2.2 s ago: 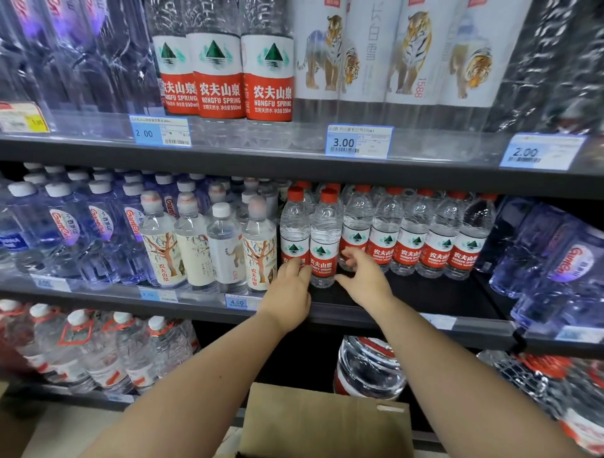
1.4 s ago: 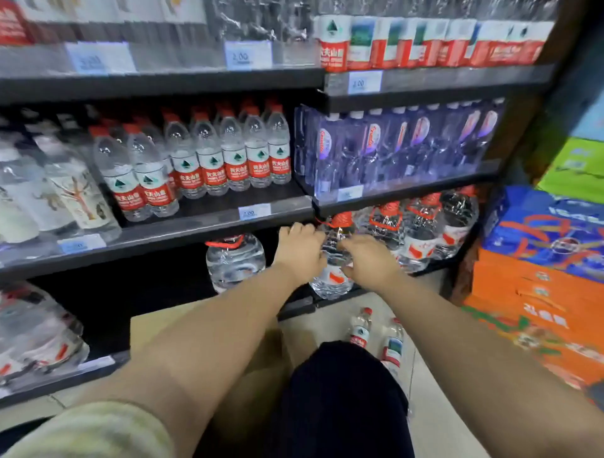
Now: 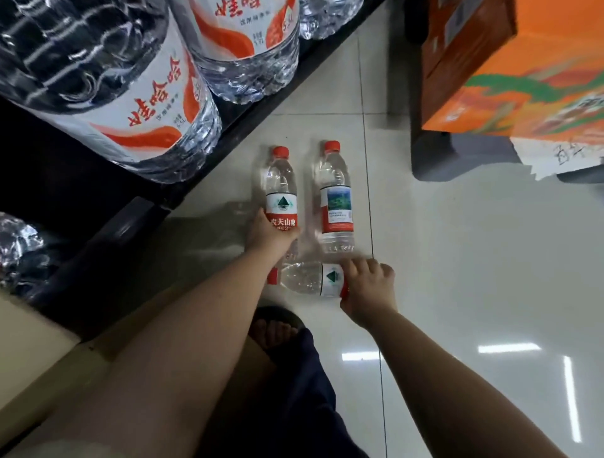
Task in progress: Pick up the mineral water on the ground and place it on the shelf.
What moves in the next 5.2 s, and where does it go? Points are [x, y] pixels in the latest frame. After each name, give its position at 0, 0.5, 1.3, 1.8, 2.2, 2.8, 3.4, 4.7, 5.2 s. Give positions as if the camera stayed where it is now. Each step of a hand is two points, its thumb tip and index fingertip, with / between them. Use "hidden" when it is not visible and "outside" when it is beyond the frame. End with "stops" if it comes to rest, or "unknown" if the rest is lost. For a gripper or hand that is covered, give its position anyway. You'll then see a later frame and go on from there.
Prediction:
red-capped Nongfu Spring water bottle: [319, 279] [329, 282] outside outside outside outside outside outside outside
left hand: [302, 228]/[276, 216] [293, 239]/[269, 222] unknown
right hand: [344, 297]/[346, 269] [350, 321]/[361, 286] unknown

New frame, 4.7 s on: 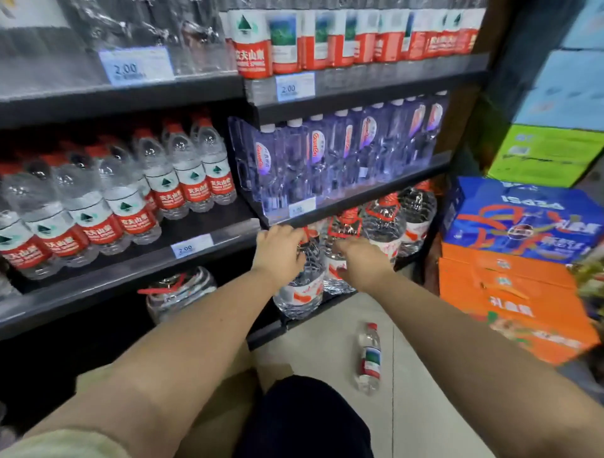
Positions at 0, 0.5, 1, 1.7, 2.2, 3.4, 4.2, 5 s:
red-capped Nongfu Spring water bottle: [369, 357] [369, 357] [369, 353] [384, 354] [367, 344] [152, 198] [159, 185] [163, 189]
left hand: [303, 252]/[304, 240] [330, 338]/[333, 327] [333, 366]/[334, 357] [335, 372]/[333, 363] [336, 338]/[337, 327] [75, 245]/[75, 219] [116, 224]/[118, 207] [105, 241]/[104, 224]
right hand: [340, 268]/[336, 250] [369, 353]/[369, 346] [357, 365]/[377, 365] [374, 381]/[400, 368] [361, 369]/[380, 356] [150, 248]/[173, 210] [136, 214]/[169, 188] [157, 221]/[171, 189]

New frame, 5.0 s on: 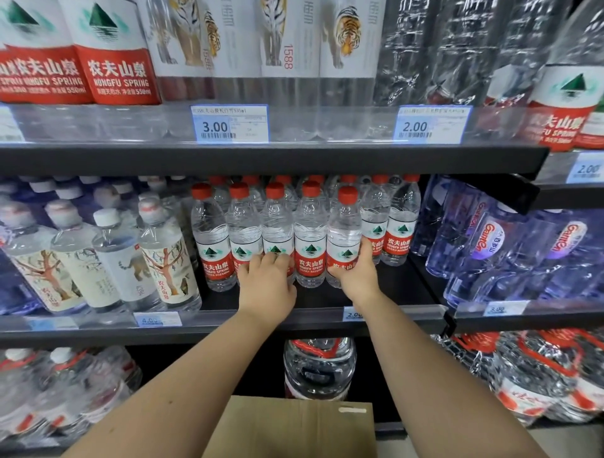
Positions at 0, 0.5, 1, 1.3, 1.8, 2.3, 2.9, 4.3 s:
red-capped Nongfu Spring water bottle: hidden hidden hidden outside outside outside outside [361, 322]
left hand: [287, 281]/[288, 261] [264, 291]/[257, 268] outside outside outside outside outside [403, 375]/[351, 325]
right hand: [330, 270]/[351, 238] [310, 285]/[320, 256] outside outside outside outside outside [426, 388]/[420, 339]

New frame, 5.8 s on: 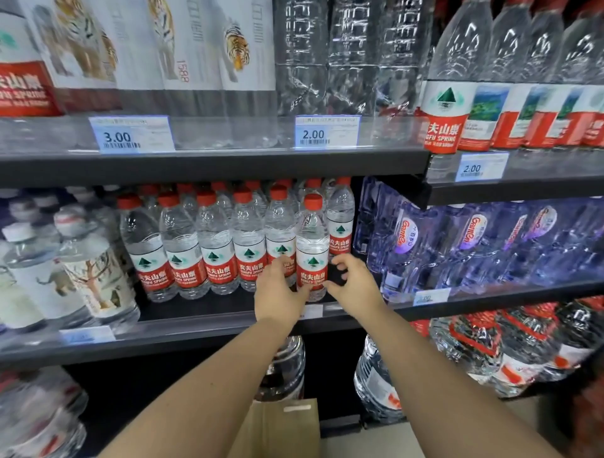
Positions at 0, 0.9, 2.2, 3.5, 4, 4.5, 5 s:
red-capped Nongfu Spring water bottle: [312, 247] [306, 236] hidden hidden hidden hidden [320, 238]
left hand: [311, 285]/[290, 260] [237, 287]/[239, 260] outside outside outside outside outside
right hand: [323, 283]/[331, 263] [285, 282]/[293, 264] outside outside outside outside outside

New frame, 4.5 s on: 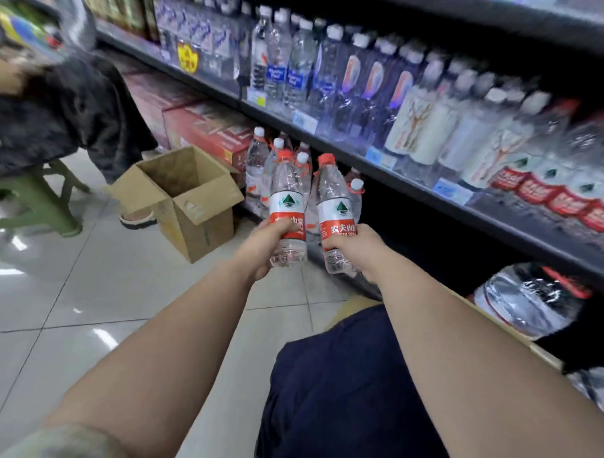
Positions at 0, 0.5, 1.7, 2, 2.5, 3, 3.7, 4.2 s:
red-capped Nongfu Spring water bottle: [288, 210] [589, 150] outside outside outside outside outside outside
red-capped Nongfu Spring water bottle: [336, 213] outside outside outside outside outside outside outside
left hand: [300, 229]/[296, 222] [595, 192]/[550, 183] outside outside outside outside outside outside
right hand: [318, 245]/[332, 233] outside outside outside outside outside outside outside

